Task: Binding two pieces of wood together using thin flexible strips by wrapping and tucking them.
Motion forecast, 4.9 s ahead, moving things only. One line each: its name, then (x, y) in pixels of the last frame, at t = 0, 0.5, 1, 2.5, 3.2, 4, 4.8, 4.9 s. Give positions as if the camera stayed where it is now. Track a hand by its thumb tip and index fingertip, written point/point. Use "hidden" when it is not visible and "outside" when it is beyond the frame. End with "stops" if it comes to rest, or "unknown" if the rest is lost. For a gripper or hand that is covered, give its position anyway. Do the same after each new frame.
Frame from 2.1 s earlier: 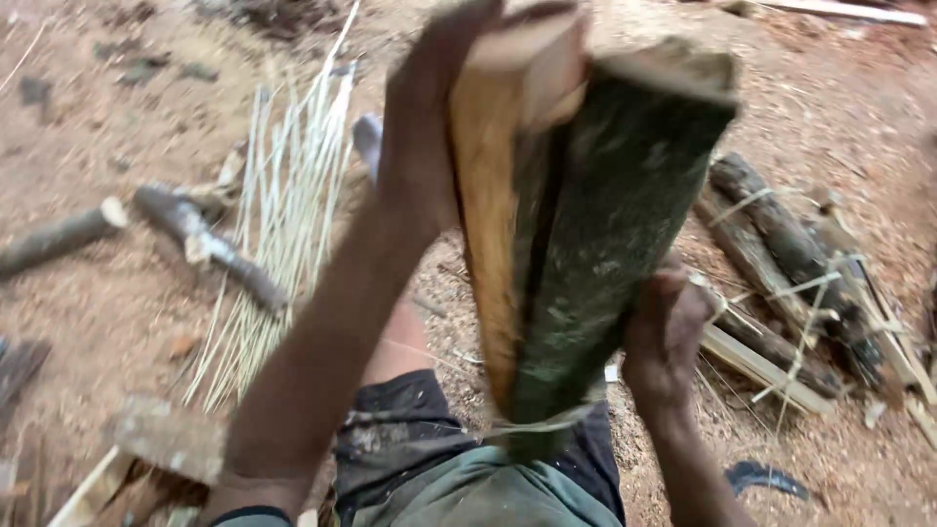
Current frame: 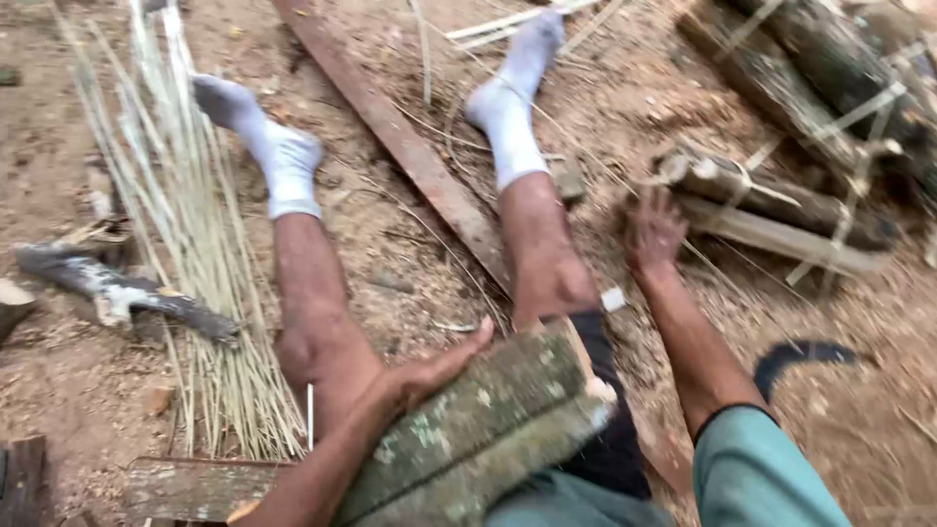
bundle of split mossy wood: (447, 439) (464, 440) (428, 437) (411, 472) (405, 443) (419, 441) (416, 432) (419, 426)
thin pale binding strip: (593, 154) (653, 213) (458, 308) (485, 393) (469, 378) (470, 374) (490, 384) (490, 384)
left hand: (425, 374)/(476, 332) (435, 317)/(484, 327) (422, 327)/(448, 320) (478, 394)/(460, 371) (459, 350)/(456, 351) (415, 254)/(434, 268) (444, 244)/(465, 270) (414, 262)/(456, 287)
right hand: (630, 222)/(645, 190) (648, 210)/(641, 203) (573, 392)/(574, 389) (405, 341)/(408, 332) (394, 353)/(384, 356) outside/(484, 506) (488, 494)/(508, 502) (472, 512)/(510, 511)

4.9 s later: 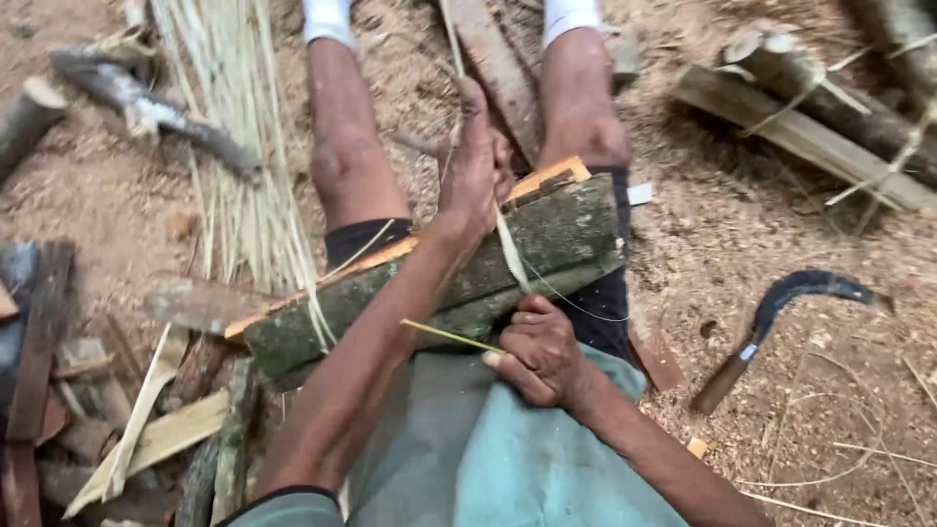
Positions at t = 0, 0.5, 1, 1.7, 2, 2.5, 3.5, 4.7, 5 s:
bundle of split mossy wood: (436, 275) (413, 279) (403, 276) (406, 278) (409, 258) (403, 279) (413, 288) (397, 311) (379, 331)
thin pale binding strip: (511, 252) (505, 259) (508, 258) (492, 248) (460, 239) (489, 245) (503, 248) (481, 226) (482, 240)
left hand: (456, 106)/(492, 151) (499, 253)/(486, 213) (495, 244)/(492, 214) (427, 78)/(441, 145) (378, 32)/(418, 93) (410, 72)/(437, 129) (480, 231)/(456, 211) (495, 233)/(478, 215) (487, 239)/(473, 229)
right hand: (477, 358)/(511, 368) (477, 366)/(519, 372) (504, 361)/(540, 373) (555, 342)/(570, 374) (579, 296)/(590, 355) (600, 301)/(610, 349) (498, 322)/(540, 347) (598, 406)/(571, 343) (544, 282)/(532, 238)

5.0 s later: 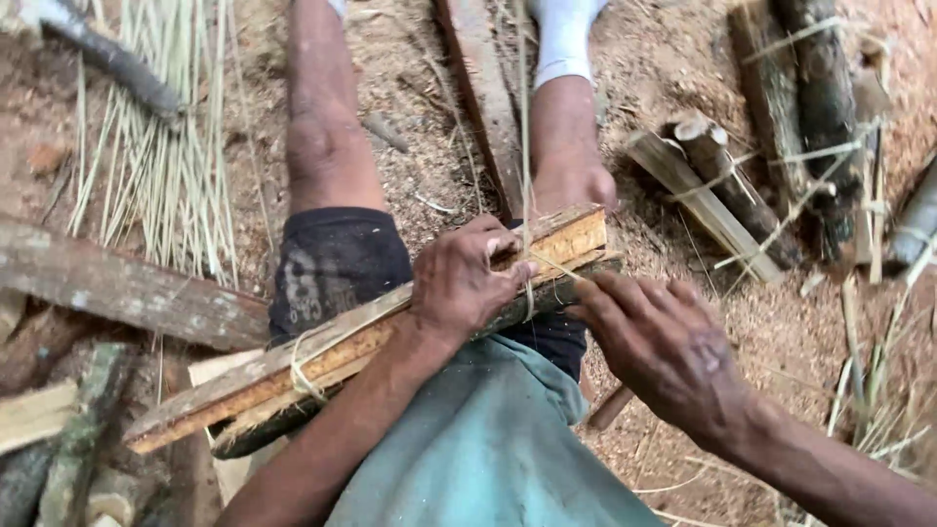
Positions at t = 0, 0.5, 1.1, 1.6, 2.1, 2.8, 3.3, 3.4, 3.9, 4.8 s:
bundle of split mossy wood: (388, 334) (380, 353) (373, 348) (379, 345) (378, 346) (372, 332) (376, 329) (377, 328) (371, 326) (409, 326)
thin pale binding strip: (529, 263) (537, 271) (559, 274) (559, 257) (550, 253) (543, 286) (559, 263) (561, 263) (530, 264) (544, 275)
left hand: (533, 264)/(519, 249) (528, 275)/(523, 273) (526, 270)/(525, 265) (529, 272)/(524, 267) (553, 276)/(531, 270) (529, 264)/(526, 266) (539, 263)/(526, 259) (534, 270)/(528, 260) (542, 263)/(511, 251) (536, 263)/(528, 255)
right hand: (586, 320)/(584, 275) (676, 196)/(541, 189) (657, 285)/(649, 289) (609, 205)/(638, 227) (573, 240)/(596, 259) (575, 313)/(595, 340) (633, 214)/(609, 194) (665, 256)/(647, 253) (550, 230)/(562, 241) (626, 327)/(628, 312)

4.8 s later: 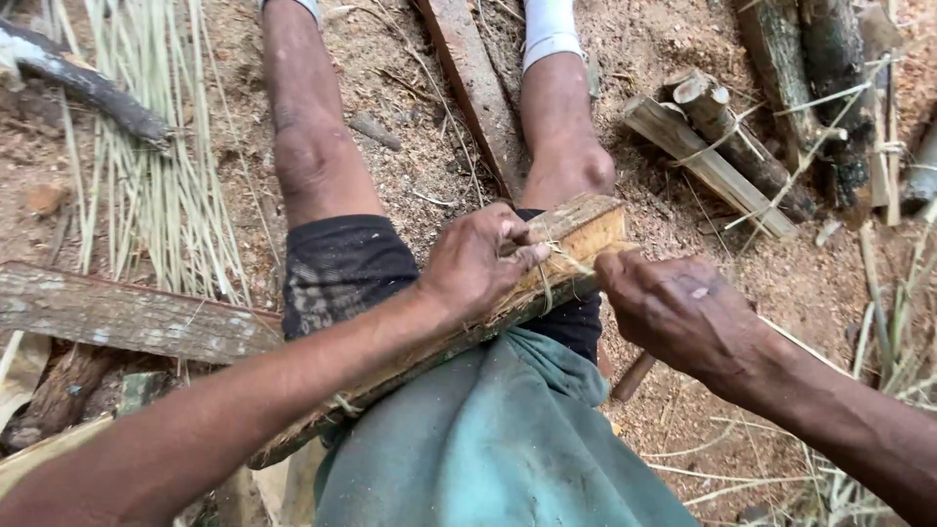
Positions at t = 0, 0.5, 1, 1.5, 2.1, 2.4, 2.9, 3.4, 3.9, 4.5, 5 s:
bundle of split mossy wood: (425, 329) (428, 328) (442, 325) (461, 294) (454, 303) (460, 305) (474, 298) (475, 291) (463, 291) stops
thin pale binding strip: (552, 263) (530, 252) (540, 256) (539, 247) (560, 251) (543, 241) (547, 248) (544, 243) (536, 246) stops
left hand: (543, 254)/(534, 246) (538, 239)/(537, 226) (484, 161)/(524, 146) (543, 211)/(553, 193) (562, 252)/(546, 226) (563, 218)/(549, 215) (560, 189)/(552, 200) (555, 185)/(551, 190) (551, 186)/(548, 188) (545, 184)/(537, 186) (542, 186)/(537, 186)
right hand: (638, 306)/(639, 291) (554, 299)/(553, 302) (519, 193)/(528, 202) (570, 250)/(567, 256) (662, 346)/(650, 319) (648, 270)/(638, 264) (604, 251)/(595, 247) (615, 241)/(605, 238) (614, 230)/(604, 227) (593, 250)/(600, 241) (600, 235)/(603, 230)

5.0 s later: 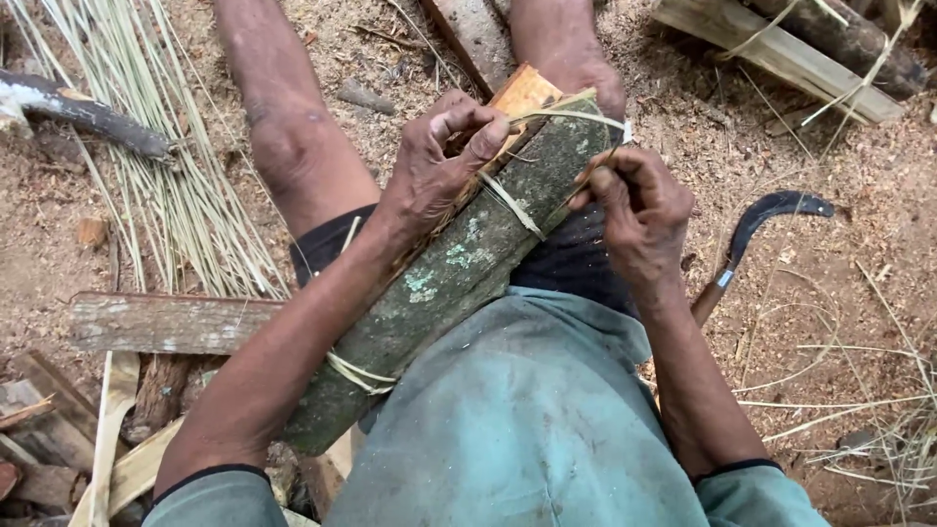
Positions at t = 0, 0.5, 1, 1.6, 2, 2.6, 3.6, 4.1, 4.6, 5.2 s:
bundle of split mossy wood: (447, 263) (445, 267) (446, 262) (436, 263) (438, 266) (433, 265) (444, 277) (429, 276) (422, 284) (414, 251)
thin pale binding strip: (512, 202) (510, 197) (513, 197) (505, 203) (512, 196) (510, 203) (512, 205) (506, 202) (513, 202) (511, 181)
left hand: (502, 133)/(501, 133) (503, 124)/(503, 135) (499, 128)/(493, 142) (495, 129)/(489, 134) (487, 114)/(486, 126) (486, 120)/(486, 128) (498, 130)/(495, 127) (491, 143)/(491, 150) (495, 257)/(491, 140) (513, 213)/(477, 126)
right hand: (589, 170)/(592, 164) (592, 177)/(588, 174) (587, 178)/(591, 170) (576, 163)/(575, 162) (577, 142)/(586, 132) (570, 121)/(574, 117) (510, 260)/(533, 251) (522, 336)/(526, 336) (546, 344)/(528, 320) (514, 251)/(504, 261)

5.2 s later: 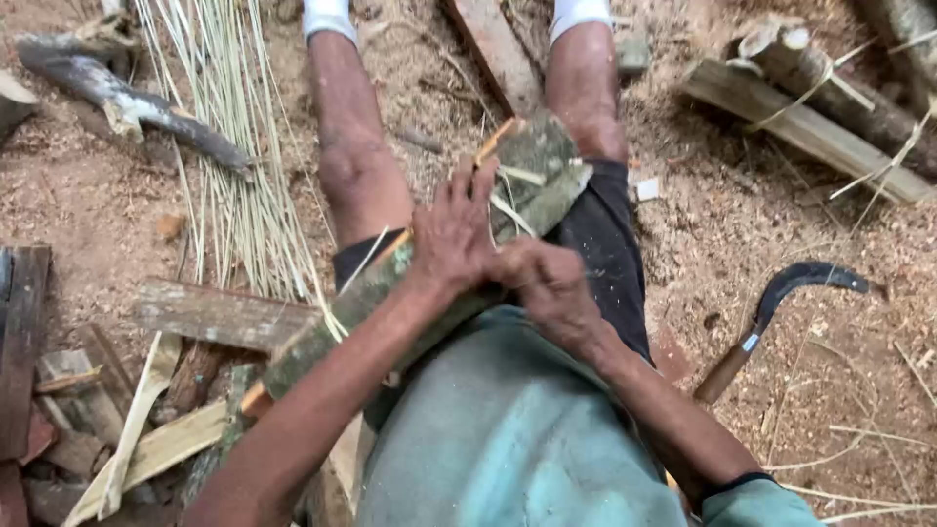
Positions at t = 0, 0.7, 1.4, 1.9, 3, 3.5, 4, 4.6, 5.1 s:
bundle of split mossy wood: (422, 266) (443, 246) (401, 272) (392, 277) (393, 278) (393, 273) (401, 269) stops
thin pale binding strip: (509, 209) (533, 215) (514, 187) (514, 190) (499, 195) (491, 206) (482, 190) (475, 188) (494, 203)
left hand: (515, 242)/(488, 163) (539, 259)/(528, 156) (506, 197)/(492, 193) (503, 196)/(492, 197) (489, 187)/(480, 198) (492, 188)/(480, 196) (486, 166)/(469, 187) (489, 164)/(474, 187) (513, 176)/(476, 153)
right hand: (501, 267)/(492, 276) (536, 262)/(535, 302) (578, 72)/(566, 85) (574, 111)/(577, 103) (508, 176)/(524, 158) (500, 197)/(506, 193) (457, 251)/(497, 193) (471, 223)/(473, 214) (521, 242)/(506, 266)

